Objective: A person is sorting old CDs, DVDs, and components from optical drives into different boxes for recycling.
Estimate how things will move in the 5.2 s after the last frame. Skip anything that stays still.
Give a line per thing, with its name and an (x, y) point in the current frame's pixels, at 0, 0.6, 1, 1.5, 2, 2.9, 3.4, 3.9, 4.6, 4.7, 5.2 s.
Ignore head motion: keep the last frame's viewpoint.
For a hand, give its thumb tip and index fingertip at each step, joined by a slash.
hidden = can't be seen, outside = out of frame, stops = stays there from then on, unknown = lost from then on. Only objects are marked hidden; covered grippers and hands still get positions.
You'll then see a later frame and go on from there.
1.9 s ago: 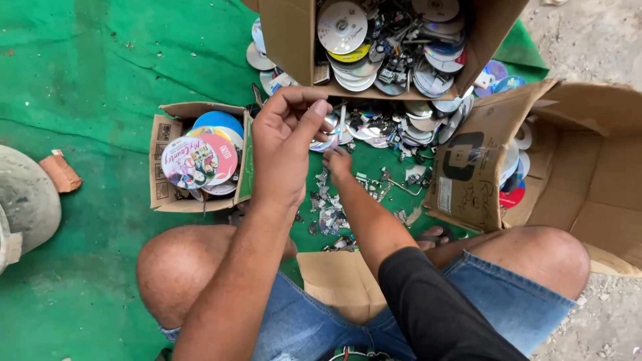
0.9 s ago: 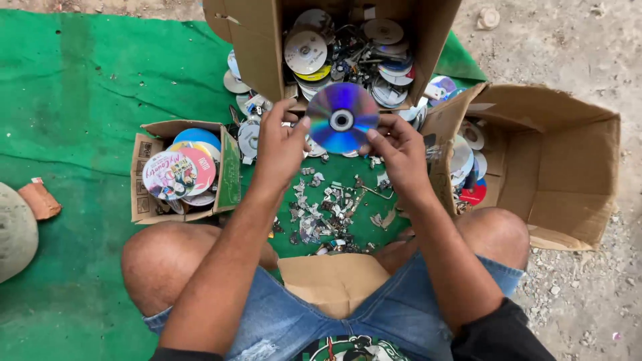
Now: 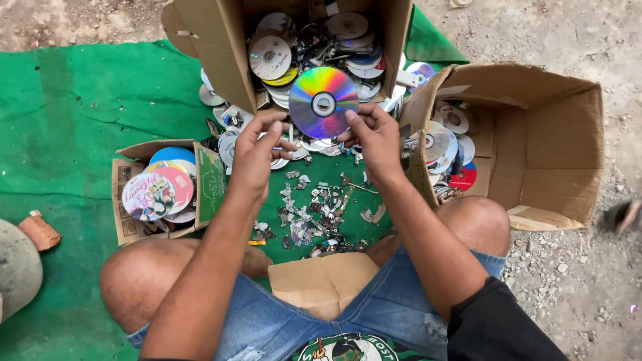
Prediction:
purple reflective disc: (323, 103) (460, 135) (435, 137) stops
small metal drive part: hidden hidden hidden hidden (318, 189) (318, 154) (472, 105) hidden hidden hidden hidden
left hand: (275, 122)/(282, 115) (280, 131)/(287, 128) (283, 129)/(289, 126) (263, 120)/(272, 116) (229, 106)/(239, 100) (306, 153)/(312, 150) (302, 145)/(303, 128) (298, 142)/(299, 129) (214, 113)/(218, 101) (207, 107)/(212, 95) (215, 110)/(222, 102)
right hand: (348, 113)/(349, 111) (484, 124)/(482, 116) (465, 112)/(468, 110) (324, 180)/(321, 180) (316, 194)/(316, 193) (328, 140)/(320, 147) (469, 109)/(471, 101) (441, 129)/(450, 130) (296, 172)/(297, 165) (285, 161)/(290, 155) (296, 176)/(296, 174)

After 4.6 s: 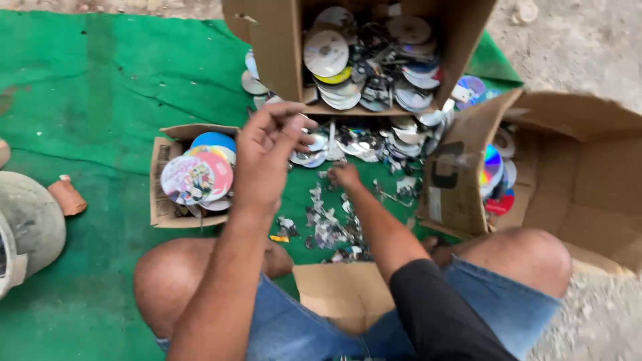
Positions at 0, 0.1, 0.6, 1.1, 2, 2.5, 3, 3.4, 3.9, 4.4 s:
brown disc with white patch: hidden hidden (317, 171) (358, 143) (377, 135) (346, 90) (328, 43) stops
white disc with pinkish picture: hidden hidden hidden hidden (313, 167) (313, 167) (313, 167) (310, 169) (365, 155) (388, 175)
left hand: (300, 124)/(303, 111) (296, 117)/(300, 104) (304, 121)/(309, 112) (357, 147)/(343, 130) (361, 156)/(353, 136) (255, 110)/(252, 102) (241, 99)/(243, 96) (255, 106)/(257, 101) (339, 136)/(323, 122) (355, 167)/(363, 164)
right hand: (329, 176)/(330, 169) (319, 163)/(323, 157) (327, 180)/(327, 178) (383, 170)/(379, 167) (406, 159)/(412, 139) (351, 102)/(360, 98) (312, 169)/(320, 164) (321, 169)/(326, 163) (383, 171)/(375, 181) (412, 174)/(434, 169)

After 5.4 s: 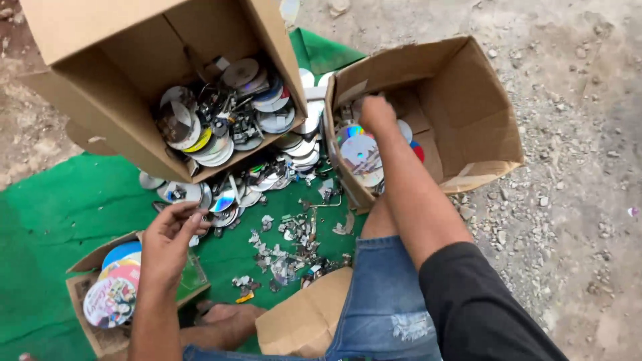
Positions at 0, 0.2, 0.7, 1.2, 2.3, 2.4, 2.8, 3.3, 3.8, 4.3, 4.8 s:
disc with track list and yellow title: hidden hidden (256, 201) (263, 202) (203, 195) (209, 193) (367, 117) (365, 147) stops
pale gray disc with yellow mark: hidden hidden hidden hidden hidden hidden hidden hidden hidden (264, 198) (173, 188)
left hand: (200, 215)/(197, 202) (194, 216)/(192, 204) (143, 223)/(141, 211) (126, 222)/(126, 211) (183, 216)/(180, 210) (186, 216)/(182, 207) (199, 213)/(200, 203) (199, 212)/(198, 204) (147, 213)/(147, 204) (120, 211)/(124, 203) (171, 210)/(157, 196)
right hand: (366, 128)/(368, 120) (312, 112)/(312, 102) (260, 212)/(265, 202) (274, 209)/(273, 209) (233, 189)/(228, 175) (238, 183)/(233, 169) (384, 102)/(382, 96) (312, 106)/(315, 102) (266, 197)/(267, 198) (286, 205)/(283, 208) (237, 170)/(236, 162)

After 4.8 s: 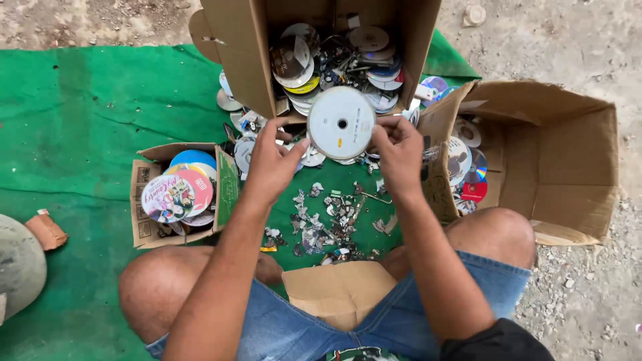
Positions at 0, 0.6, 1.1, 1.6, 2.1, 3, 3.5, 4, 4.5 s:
pale gray disc with yellow mark: (342, 123) (337, 154) (333, 140) (312, 126) (284, 53) stops
white disc with X logo: hidden hidden hidden hidden hidden (326, 186) (275, 130) (287, 166) (254, 145)
left hand: (306, 141)/(292, 122) (307, 147)/(307, 148) (307, 151)/(306, 138) (228, 136)/(214, 121) (216, 125)/(206, 112) (252, 135)/(259, 125) (261, 140)/(257, 119) (265, 157)/(274, 162) (181, 140)/(163, 113)
right hand: (375, 131)/(374, 123) (369, 150)/(370, 151) (363, 146)/(371, 124) (326, 131)/(333, 119) (317, 116)/(322, 113) (342, 187)/(345, 186) (328, 125)/(323, 117) (339, 143)/(332, 153) (298, 141)/(297, 136)

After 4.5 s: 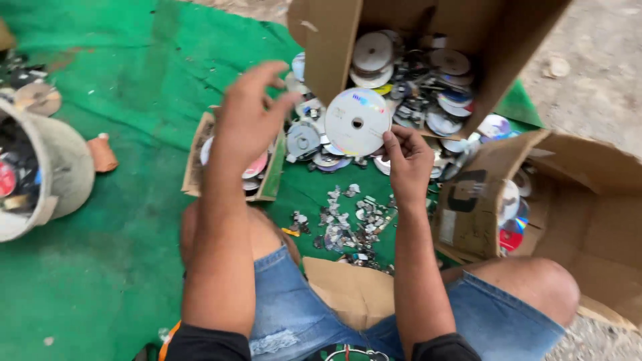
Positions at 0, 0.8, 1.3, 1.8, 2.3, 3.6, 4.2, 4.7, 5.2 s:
white disc with X logo: (357, 122) (221, 148) stops
light blue picture disc: hidden hidden hidden (390, 166) (394, 171) (429, 104) (521, 187) stops
left hand: (295, 99)/(287, 69) (186, 88)/(181, 76) (296, 125)/(295, 100) (321, 133)/(322, 104) (322, 133)/(320, 100) (358, 117)/(356, 95) (350, 123)/(347, 105) (355, 122)/(356, 107) (357, 101)/(355, 86)
right hand: (386, 133)/(386, 128) (292, 159)/(292, 156) (393, 179)/(402, 176) (392, 171)/(394, 170) (402, 185)/(399, 181) (439, 133)/(447, 125) (533, 204)/(552, 212) (383, 176)/(391, 176) (388, 184)/(392, 188)

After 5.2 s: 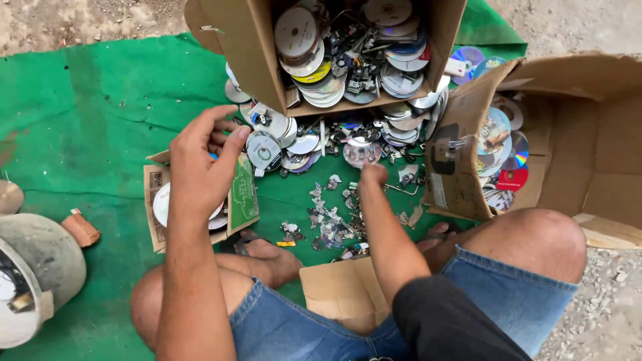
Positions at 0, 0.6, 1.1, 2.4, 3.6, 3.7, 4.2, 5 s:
beige movie disc with dark figure: (362, 151) (316, 120) (210, 194) (170, 218) stops
white CD-R with orange logo: hidden (311, 185) (311, 185) (325, 167) (285, 107) (296, 141) (371, 77) (474, 128)
left hand: (246, 128)/(238, 112) (263, 138)/(242, 110) (164, 183)/(161, 199) (145, 139)/(150, 136) (263, 135)/(242, 110) (265, 140)/(250, 135) (285, 153)/(255, 107) (298, 153)/(279, 117)
right hand: (363, 162)/(368, 164) (348, 134)/(351, 126) (259, 179)/(252, 193) (324, 179)/(328, 166) (298, 126)/(304, 112) (306, 139)/(308, 141) (397, 112)/(406, 100) (483, 131)/(514, 126)

